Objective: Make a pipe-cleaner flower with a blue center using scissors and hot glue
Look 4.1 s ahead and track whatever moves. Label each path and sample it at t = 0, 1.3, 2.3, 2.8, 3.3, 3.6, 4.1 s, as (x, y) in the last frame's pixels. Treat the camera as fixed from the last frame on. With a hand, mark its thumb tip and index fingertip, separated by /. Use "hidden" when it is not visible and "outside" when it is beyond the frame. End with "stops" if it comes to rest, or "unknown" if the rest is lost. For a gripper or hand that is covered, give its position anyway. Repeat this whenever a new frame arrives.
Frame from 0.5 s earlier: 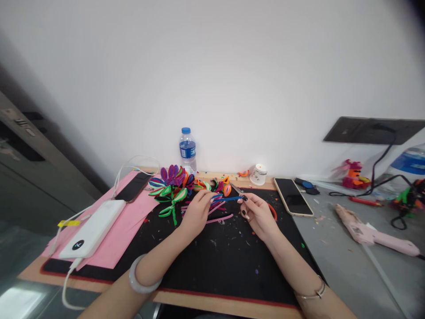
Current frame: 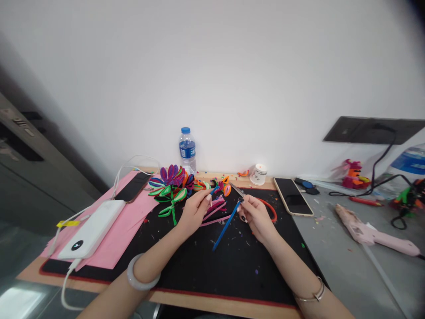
blue pipe cleaner: (213, 191) (224, 213) (213, 246) (217, 250) (218, 251) (218, 251) (220, 254)
blue pipe cleaner: (226, 226) (218, 236) (216, 248) (219, 251) (223, 251) (223, 251) (226, 254)
left hand: (210, 197)/(215, 192) (228, 218)/(227, 222) (231, 220)/(229, 232) (234, 226)/(228, 240) (234, 230)/(227, 240) (234, 233)/(224, 237) (234, 235)/(224, 240)
right hand: (242, 199)/(244, 207) (235, 208)/(236, 212) (230, 209)/(231, 216) (229, 212)/(234, 221) (229, 212)/(233, 221) (228, 213)/(235, 221) (227, 214)/(231, 220)

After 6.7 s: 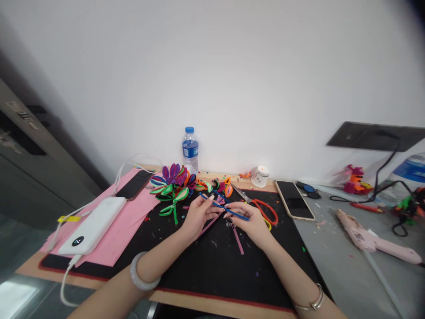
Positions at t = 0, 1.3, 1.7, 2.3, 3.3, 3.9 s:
blue pipe cleaner: (224, 208) (241, 207) (241, 207) (246, 203) stops
left hand: (215, 198)/(213, 202) (219, 200)/(221, 204) (217, 199)/(217, 203) (230, 219)/(226, 227) (225, 209)/(224, 205) (225, 213)/(227, 211)
right hand: (232, 219)/(228, 208) (238, 207)/(236, 208) (237, 207)/(236, 209) (241, 203)/(241, 213) (243, 203)/(237, 206) (244, 203)/(238, 205)

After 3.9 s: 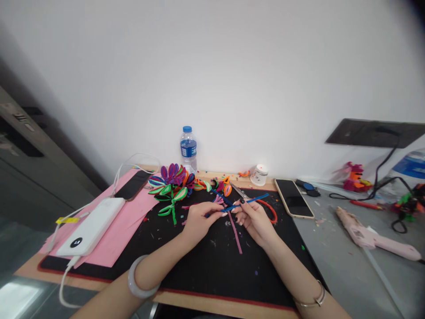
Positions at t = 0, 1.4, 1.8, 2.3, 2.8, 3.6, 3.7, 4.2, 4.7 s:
left hand: (224, 213)/(225, 210) (221, 204)/(222, 203) (218, 202)/(219, 208) (228, 226)/(225, 233) (225, 212)/(224, 211) (225, 218)/(225, 225) (227, 222)/(226, 227) (227, 214)/(226, 211) (220, 203)/(220, 208)
right hand: (242, 202)/(237, 204) (237, 206)/(231, 204) (237, 205)/(230, 206) (237, 205)/(238, 218) (242, 202)/(237, 206) (238, 204)/(233, 212) (235, 206)/(231, 215) (242, 202)/(236, 204) (238, 204)/(230, 205)

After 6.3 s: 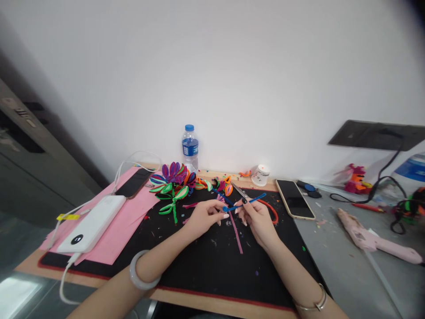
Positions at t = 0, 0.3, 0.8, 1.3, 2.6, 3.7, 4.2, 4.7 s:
blue pipe cleaner: (244, 203) (245, 204) (245, 204) (236, 210) (241, 211) (239, 201) (237, 197) (236, 194)
left hand: (228, 216)/(227, 211) (226, 207)/(226, 209) (227, 215)/(224, 222) (231, 232)/(227, 235) (227, 220)/(227, 225) (222, 208)/(222, 203) (219, 206)/(220, 200) (218, 205)/(219, 199)
right hand: (243, 202)/(237, 206) (242, 203)/(234, 205) (241, 203)/(235, 213) (232, 212)/(231, 227) (236, 210)/(235, 222) (249, 204)/(245, 209) (375, 234)/(359, 217) (367, 236)/(364, 231)

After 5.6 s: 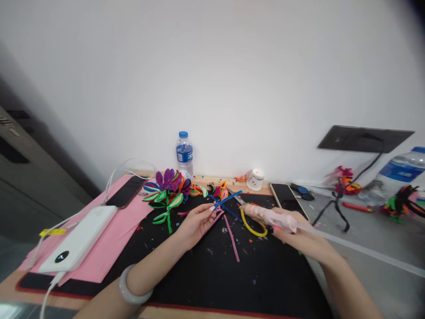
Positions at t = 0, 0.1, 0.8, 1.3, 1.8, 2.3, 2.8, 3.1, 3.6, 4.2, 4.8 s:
pink hot glue gun: (271, 218) (258, 218) (250, 220) (250, 219) (251, 219) (253, 217) (256, 217) (256, 217) (258, 217) (259, 217) (262, 215)
left hand: (213, 210)/(213, 205) (214, 211)/(214, 206) (216, 214)/(216, 210) stops
right hand: (270, 229)/(264, 226) (262, 228)/(257, 227) (248, 228)/(245, 227) (248, 227)/(244, 221) (249, 228)/(247, 224) (250, 225)/(245, 221) (251, 224)/(247, 221) (252, 224)/(247, 218) (253, 224)/(248, 220) (254, 224)/(248, 218) (256, 224)/(252, 220)

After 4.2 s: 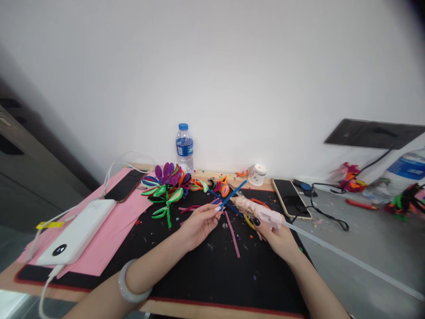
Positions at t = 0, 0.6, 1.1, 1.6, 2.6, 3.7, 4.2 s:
pink hot glue gun: (262, 214) (265, 211) (268, 210) (274, 209) (282, 212) (271, 212) (274, 211)
right hand: (256, 221)/(250, 214) (259, 220)/(254, 216) (262, 217)/(256, 212) (265, 217)/(261, 218) (271, 218)/(266, 218) (264, 220)/(259, 210) (266, 219)/(262, 216)

